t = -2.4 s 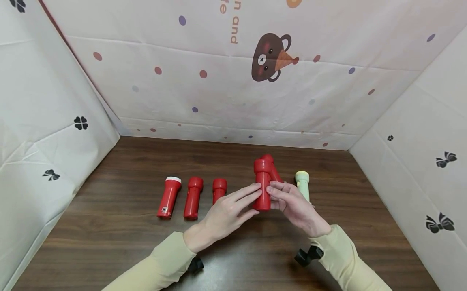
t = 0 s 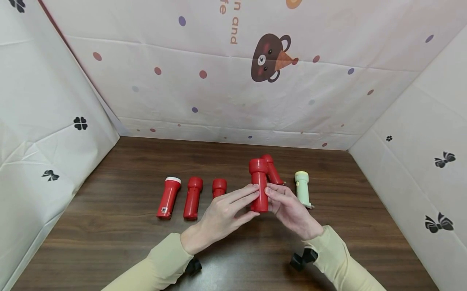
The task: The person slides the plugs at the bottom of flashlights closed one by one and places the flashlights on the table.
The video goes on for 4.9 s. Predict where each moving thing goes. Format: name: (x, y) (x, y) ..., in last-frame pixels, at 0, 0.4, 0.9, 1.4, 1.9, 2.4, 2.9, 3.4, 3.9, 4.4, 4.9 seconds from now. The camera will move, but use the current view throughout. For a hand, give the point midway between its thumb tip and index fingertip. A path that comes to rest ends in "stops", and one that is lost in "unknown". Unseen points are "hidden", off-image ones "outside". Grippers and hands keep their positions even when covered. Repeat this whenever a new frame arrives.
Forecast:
left hand: (261, 206) (262, 206) (263, 205) (264, 205) (263, 204) (262, 204) (261, 204) (260, 204) (254, 189) (255, 174) (254, 174)

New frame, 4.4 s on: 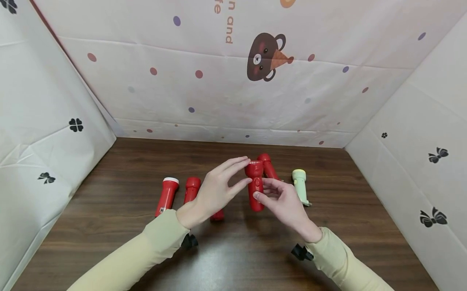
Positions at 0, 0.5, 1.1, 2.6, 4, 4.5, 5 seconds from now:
red flashlight: (255, 186) (252, 186) (249, 186) (242, 193) (240, 198) stops
left hand: (252, 173) (251, 172) (246, 171) (239, 180) (239, 186) stops
right hand: (258, 190) (255, 190) (250, 190) (243, 196) (241, 205) stops

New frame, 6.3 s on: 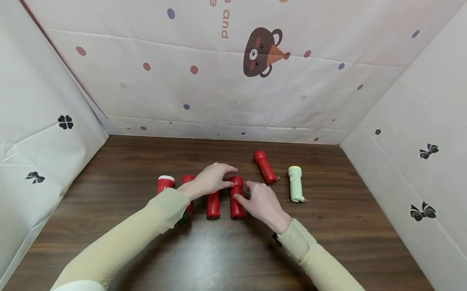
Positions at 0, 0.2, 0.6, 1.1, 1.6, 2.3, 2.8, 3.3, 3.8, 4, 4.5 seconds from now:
red flashlight: (265, 167) (265, 167) (265, 167) (265, 167) (265, 167) (265, 166) (266, 164) (269, 160) (271, 155) stops
left hand: (237, 179) (238, 177) (243, 175) (250, 175) (256, 175) (264, 177) (268, 175) (271, 170) (273, 168) stops
right hand: (241, 194) (247, 186) (260, 172) (268, 165) (266, 166) (266, 168) (268, 165) (270, 158) (271, 153) (273, 152) (276, 151)

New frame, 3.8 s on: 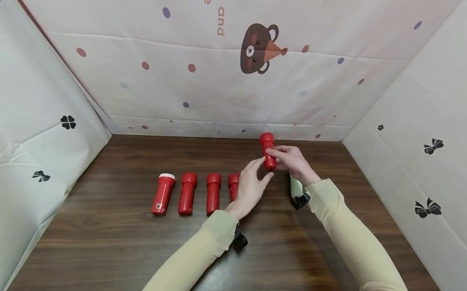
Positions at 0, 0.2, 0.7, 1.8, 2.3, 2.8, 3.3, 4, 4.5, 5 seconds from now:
red flashlight: (269, 152) (270, 150) (271, 150) (265, 159) (259, 164) (256, 170) (253, 173) stops
left hand: (271, 165) (272, 164) (272, 166) (265, 180) (258, 188) (253, 195) stops
right hand: (271, 150) (272, 149) (274, 149) (268, 160) (262, 168) (260, 175) (257, 177) stops

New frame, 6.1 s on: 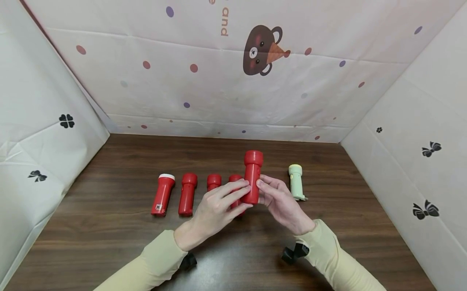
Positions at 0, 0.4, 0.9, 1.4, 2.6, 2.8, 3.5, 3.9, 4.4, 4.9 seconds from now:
red flashlight: (252, 177) (252, 177) (252, 178) (253, 178) (253, 183) (254, 183) (258, 182) (260, 183) stops
left hand: (252, 200) (253, 199) (253, 200) (253, 201) (254, 174) (255, 170) (260, 168) stops
right hand: (254, 181) (255, 181) (255, 182) (256, 181) (255, 186) (255, 186) (260, 186) (262, 186) stops

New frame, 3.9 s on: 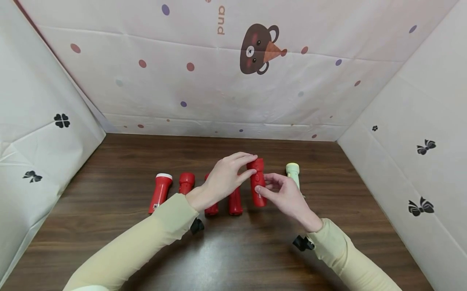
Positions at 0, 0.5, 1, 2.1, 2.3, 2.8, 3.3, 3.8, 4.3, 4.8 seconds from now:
red flashlight: (258, 182) (259, 184) (260, 184) (260, 191) stops
left hand: (258, 166) (258, 168) (258, 169) (257, 177) stops
right hand: (260, 185) (262, 186) (262, 186) (261, 193) (260, 193) (258, 196) (258, 197) (259, 197) (259, 197) (263, 190)

